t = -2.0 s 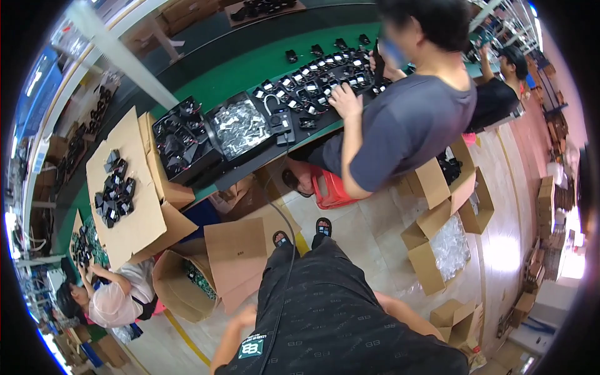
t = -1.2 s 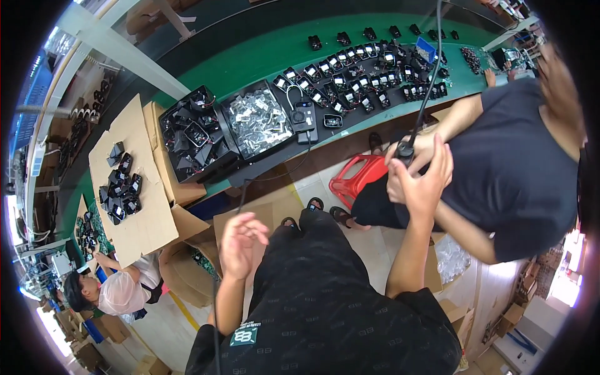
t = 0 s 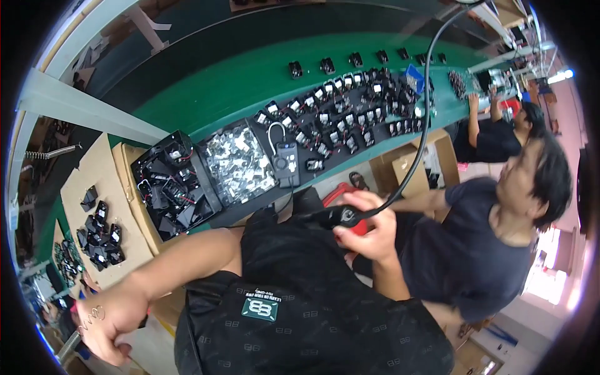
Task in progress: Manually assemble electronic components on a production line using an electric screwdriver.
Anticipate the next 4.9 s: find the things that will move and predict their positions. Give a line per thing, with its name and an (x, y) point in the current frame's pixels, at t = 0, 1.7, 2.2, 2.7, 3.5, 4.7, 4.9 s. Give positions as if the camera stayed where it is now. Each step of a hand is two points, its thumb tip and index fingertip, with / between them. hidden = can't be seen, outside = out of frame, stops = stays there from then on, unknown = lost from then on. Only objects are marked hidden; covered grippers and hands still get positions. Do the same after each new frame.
black electric screwdriver: (333, 217) (328, 105) (320, 131) (322, 150) (407, 121) (418, 61) (405, 59)
red plastic stool: (339, 199) (357, 242) hidden hidden hidden hidden hidden
left hand: (110, 351)/(115, 349) (335, 141)/(329, 132) (347, 133)/(334, 126) (354, 142)/(343, 130) (385, 155)/(386, 141) (348, 165)/(350, 159) (348, 164)/(349, 157)
right hand: (339, 229)/(346, 198) (343, 209)/(345, 206) (461, 151)/(456, 150) (344, 173)/(339, 172) (422, 115)/(420, 103) (417, 50)/(421, 51) (400, 54)/(405, 48)

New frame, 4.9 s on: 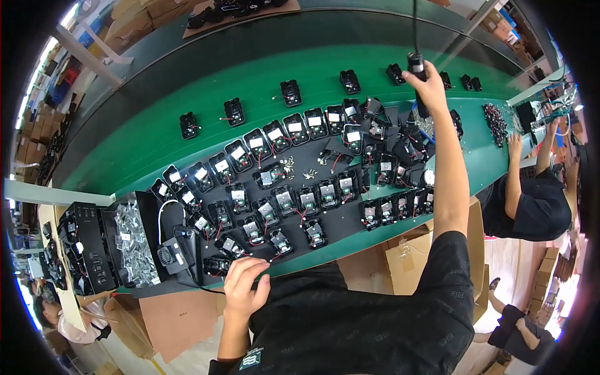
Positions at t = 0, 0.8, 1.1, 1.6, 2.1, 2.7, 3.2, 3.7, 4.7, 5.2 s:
black electric screwdriver: (419, 84) (409, 98) (413, 107) (412, 113) stops
bunch of black plastic housings: (234, 112) (234, 112) (234, 112) (234, 112) (223, 120) (259, 98) (267, 92) (249, 56) (121, 245) (139, 228)
left hand: (265, 274)/(265, 266) (252, 278)/(252, 270) (247, 276)/(247, 268) (187, 143)/(171, 120) (228, 110)/(207, 105) (260, 105)/(253, 84) (276, 90)/(256, 76) (255, 61)/(233, 49) (137, 252)/(112, 250) (143, 305)/(139, 306)
right hand: (405, 74)/(415, 64) (396, 108)/(408, 80) (406, 118)/(414, 82) (339, 72)/(341, 50) (327, 70)/(348, 67) (263, 108)/(271, 90) (274, 108)/(280, 84) (257, 63)/(259, 47) (132, 225)/(112, 222) (141, 227)/(123, 212)

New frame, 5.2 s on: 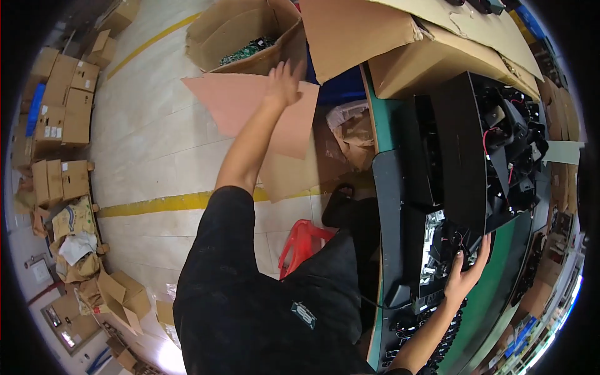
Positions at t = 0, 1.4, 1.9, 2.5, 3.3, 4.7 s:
flat printed cardboard sheet: (258, 112) (185, 94) (463, 327) (522, 323) (512, 257) (497, 282)
bunch of black plastic housings: (461, 242) (471, 299) hidden hidden hidden hidden
left hand: (298, 81)/(296, 73) (96, 285)/(94, 272) (402, 346)/(430, 276) (517, 248)/(531, 218) (486, 224)/(487, 200) (506, 242)/(506, 225)
right hand: (462, 251)/(485, 234) (305, 355)/(300, 321) (462, 356)/(466, 345) (511, 341)/(513, 333) (517, 280)/(514, 278) (492, 306)/(493, 302)

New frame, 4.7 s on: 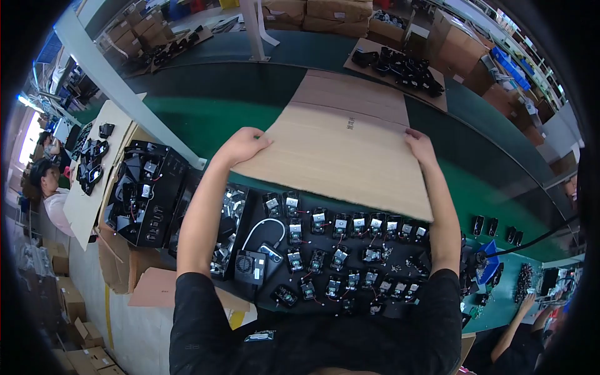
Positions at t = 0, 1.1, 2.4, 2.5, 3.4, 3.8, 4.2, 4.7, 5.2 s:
flat printed cardboard sheet: (342, 142) (312, 121) (319, 121) (321, 122) (355, 128) (353, 128) (345, 126) (362, 137) (365, 148)
pair of black plastic housings: hidden hidden (300, 167) (302, 162) (377, 172) (374, 189) (405, 190) (428, 165) (373, 137)
left hand: (272, 142)/(264, 137) (270, 147)/(260, 138) (267, 109)/(259, 108) (267, 111)/(261, 111) (272, 100)/(263, 89) (271, 105)/(262, 88) (253, 109)/(246, 90) (275, 157)/(265, 161) (314, 111)/(297, 91)
right hand: (408, 135)/(409, 130) (370, 129)/(373, 119) (305, 170)/(304, 161) (310, 162)/(309, 153) (381, 172)/(382, 165) (373, 190)/(374, 180) (401, 186)/(404, 185) (426, 161)/(425, 161) (371, 135)/(372, 129)

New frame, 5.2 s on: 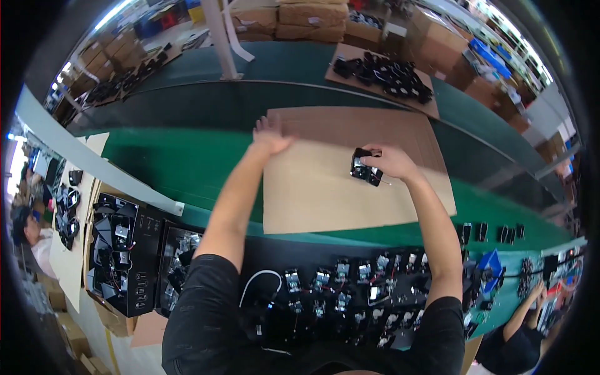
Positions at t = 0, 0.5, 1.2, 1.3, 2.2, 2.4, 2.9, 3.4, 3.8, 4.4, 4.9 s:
flat printed cardboard sheet: (354, 171) (354, 172) (324, 197) (348, 198) (342, 181) (341, 178) (327, 171) (325, 180) (336, 191) (337, 182) (337, 182)
pair of black plastic housings: (367, 167) (319, 110) hidden hidden hidden hidden (282, 109) stops
black plastic housings with wires: hidden hidden hidden (361, 266) (359, 260) (359, 246) (321, 109) (309, 115) stops
black plastic housings with wires: hidden hidden hidden hidden hidden hidden hidden hidden (407, 256) (404, 258) (415, 241)
left hand: (295, 135)/(274, 113) (311, 131)/(309, 117) (279, 102)/(272, 88) (293, 97)/(286, 84) (282, 102)/(276, 90) (281, 101)/(276, 89) (287, 109)/(282, 89) (288, 113)/(284, 92) (275, 104)/(272, 85) (270, 101)/(265, 85) (269, 103)/(264, 87)
right hand: (363, 162)/(363, 153) (318, 108)/(319, 103) (341, 117)/(347, 104) (396, 163)/(396, 148) (362, 266)/(361, 251) (363, 250)/(364, 233) (327, 101)/(329, 95) (319, 94)/(321, 96) (412, 240)/(418, 221) (407, 258)/(412, 249) (424, 237)/(423, 233)

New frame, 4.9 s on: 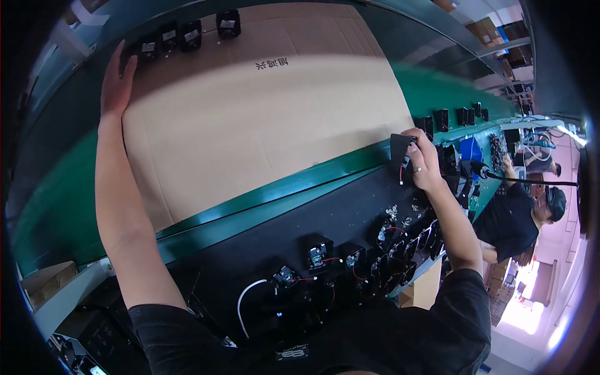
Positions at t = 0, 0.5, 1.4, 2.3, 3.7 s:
flat printed cardboard sheet: (262, 108) (253, 100) (250, 115) (259, 107) (245, 106)
black plastic housings with wires: (403, 155) (353, 43) (223, 24) stops
left hand: (133, 56)/(122, 41) (140, 60)/(127, 42) (118, 68)/(110, 51) (132, 62)/(115, 52) (130, 68)/(109, 54)
right hand: (412, 147)/(404, 139) (366, 30)/(356, 28) (403, 63)/(393, 53) (438, 161)/(431, 152) (288, 29)/outside

